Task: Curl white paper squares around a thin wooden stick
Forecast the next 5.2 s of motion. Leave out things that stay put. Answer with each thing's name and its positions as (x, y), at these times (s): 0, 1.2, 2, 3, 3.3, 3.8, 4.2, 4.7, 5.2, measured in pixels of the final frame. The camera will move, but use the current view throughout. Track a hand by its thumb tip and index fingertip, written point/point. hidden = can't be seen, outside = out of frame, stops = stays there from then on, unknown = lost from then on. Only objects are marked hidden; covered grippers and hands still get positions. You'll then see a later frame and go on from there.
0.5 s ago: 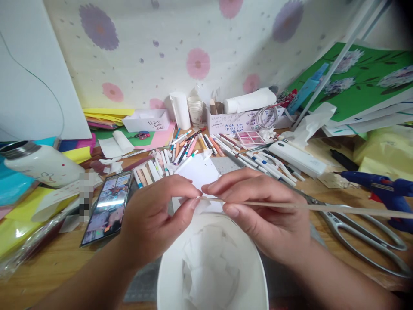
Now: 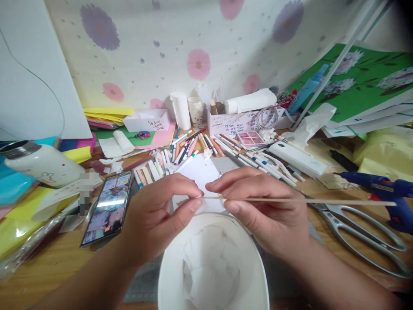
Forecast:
thin wooden stick: (300, 201) (301, 204) (303, 206) (328, 171) (331, 139) (274, 194) (259, 192) (250, 211) (252, 216)
white paper square: (203, 201) (192, 199) (189, 194) hidden hidden hidden hidden hidden hidden
left hand: (192, 199)/(201, 203) (199, 188)/(193, 190) (199, 199)/(194, 191) (218, 229)/(216, 228) (208, 187)/(204, 187) (217, 198)/(212, 200) stops
right hand: (222, 207)/(221, 210) (220, 210)/(218, 214) (224, 215)/(223, 217) (260, 164)/(266, 167) (281, 155)/(269, 163) (269, 210)/(263, 196) (259, 201)/(256, 190) (261, 224)/(255, 213) (260, 222)/(260, 227)

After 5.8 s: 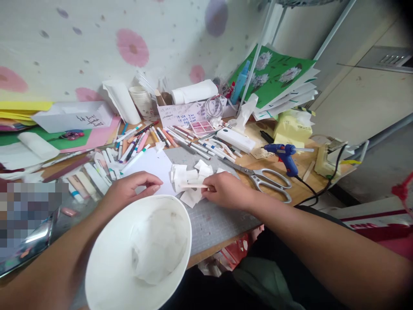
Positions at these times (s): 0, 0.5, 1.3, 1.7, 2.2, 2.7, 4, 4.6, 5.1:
thin wooden stick: (201, 186) (210, 169) (192, 195) (200, 156) (156, 142) (161, 151) (161, 155) (162, 181) (161, 164)
white paper square: hidden hidden hidden (176, 173) (133, 171) (131, 171) (140, 181) (128, 179) (129, 182)
left hand: (161, 185)/(159, 187) (163, 186)/(160, 188) (161, 184)/(159, 187) (156, 181)/(157, 177) (129, 170)/(120, 164) (130, 168)/(126, 173) (146, 185)/(142, 179) (136, 178)/(131, 178) (133, 183)/(134, 186)
right hand: (207, 193)/(208, 198) (203, 175)/(204, 179) (193, 205)/(194, 202) (179, 176)/(189, 181) (131, 157)/(153, 171) (133, 176)/(144, 179) (145, 183)/(151, 183) (153, 208)/(164, 198) (132, 188)/(144, 184)

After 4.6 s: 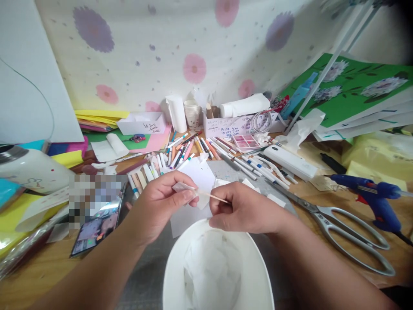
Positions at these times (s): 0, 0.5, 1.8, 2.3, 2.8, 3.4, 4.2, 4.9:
thin wooden stick: (218, 199) (226, 184) (275, 196) (274, 197) (274, 197) (275, 195) (273, 194) (277, 195)
white paper square: (191, 192) (192, 196) (183, 192) (178, 194) (179, 195) (180, 197) (179, 198) (182, 200)
left hand: (197, 193)/(193, 192) (193, 196)/(193, 199) (192, 197)/(191, 202) (192, 201)/(190, 205) (194, 202)/(189, 206) (192, 204)/(189, 208) (191, 207)/(191, 209) (191, 205)/(190, 211)
right hand: (208, 228)/(220, 221) (199, 206)/(207, 202) (210, 205)/(205, 203) (207, 206)/(199, 211) (209, 208)/(200, 209) (212, 211)/(201, 211) (210, 211)/(201, 217) (211, 213)/(203, 217)

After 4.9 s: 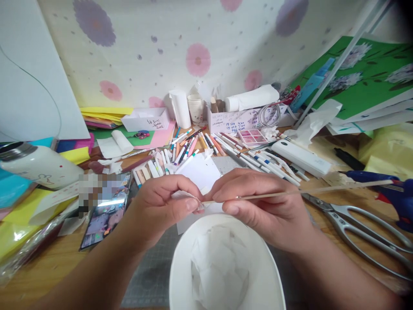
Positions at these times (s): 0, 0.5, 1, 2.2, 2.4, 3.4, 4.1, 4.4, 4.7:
thin wooden stick: (297, 192) (301, 197) (302, 196) (283, 184) (279, 166) (293, 177) (291, 180) (292, 183) (299, 186)
white paper square: (187, 196) (188, 195) (189, 191) (203, 190) (200, 187) (199, 196) (189, 197) (186, 190) (185, 188)
left hand: (197, 202)/(196, 209) (196, 198)/(202, 206) (196, 195)/(203, 197) (192, 194)/(193, 203) (189, 190)/(191, 198) (197, 194)/(192, 193) (199, 191)/(196, 194) (200, 189)/(197, 191) (202, 197)/(201, 185)
right hand: (219, 211)/(211, 216) (217, 209)/(212, 212) (218, 207)/(212, 213) (214, 197)/(214, 203) (221, 180)/(223, 187) (231, 189)/(227, 187) (229, 193)/(223, 194) (224, 195)/(221, 198) (231, 199)/(225, 200)

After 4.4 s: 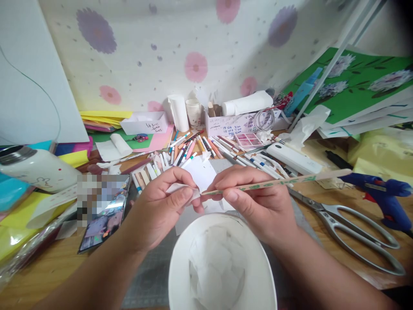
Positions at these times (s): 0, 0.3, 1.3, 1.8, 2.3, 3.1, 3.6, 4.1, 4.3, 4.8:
thin wooden stick: (277, 183) (282, 185) (286, 196) (278, 192) (277, 188) (280, 179) (282, 202) (285, 212) (285, 212) (293, 198)
white paper square: (185, 191) (184, 189) (181, 193) (189, 197) (193, 193) (190, 190) (183, 183) (184, 184) (185, 183) (189, 189)
left hand: (198, 190)/(195, 192) (200, 197)/(199, 187) (199, 198)/(192, 198) (194, 187)/(192, 185) (199, 187)/(197, 181) (202, 192)/(199, 201) (193, 184)/(187, 193) (193, 183)/(188, 191) (196, 183)/(192, 188) (200, 195)/(195, 201)
right hand: (220, 194)/(217, 197) (225, 198)/(220, 199) (219, 205)/(212, 202) (213, 206)/(205, 207) (211, 199)/(209, 205) (219, 192)/(218, 198) (211, 204)/(206, 203) (209, 205)/(201, 206) (211, 203)/(202, 205) (218, 196)/(213, 201)

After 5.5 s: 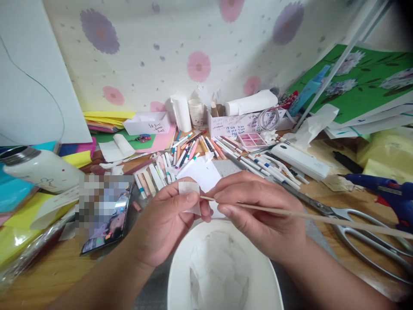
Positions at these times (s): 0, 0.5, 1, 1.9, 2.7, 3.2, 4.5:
thin wooden stick: (307, 216) (306, 217) (308, 216) (310, 218) (296, 195) (286, 190) (299, 191)
white paper square: (190, 195) (191, 195) (191, 196) (191, 194) (193, 194) (193, 198) (195, 206)
left hand: (202, 194)/(199, 207) (201, 194)/(199, 209) (202, 195)/(200, 209) (202, 194)/(198, 207) (202, 195)/(203, 199) (203, 201)/(203, 215) (211, 209)/(206, 226)
right hand: (219, 208)/(212, 210) (220, 209)/(212, 212) (220, 210)/(212, 213) (219, 211)/(212, 218) (230, 200)/(225, 201) (228, 206)/(224, 201) (236, 218)/(230, 223)

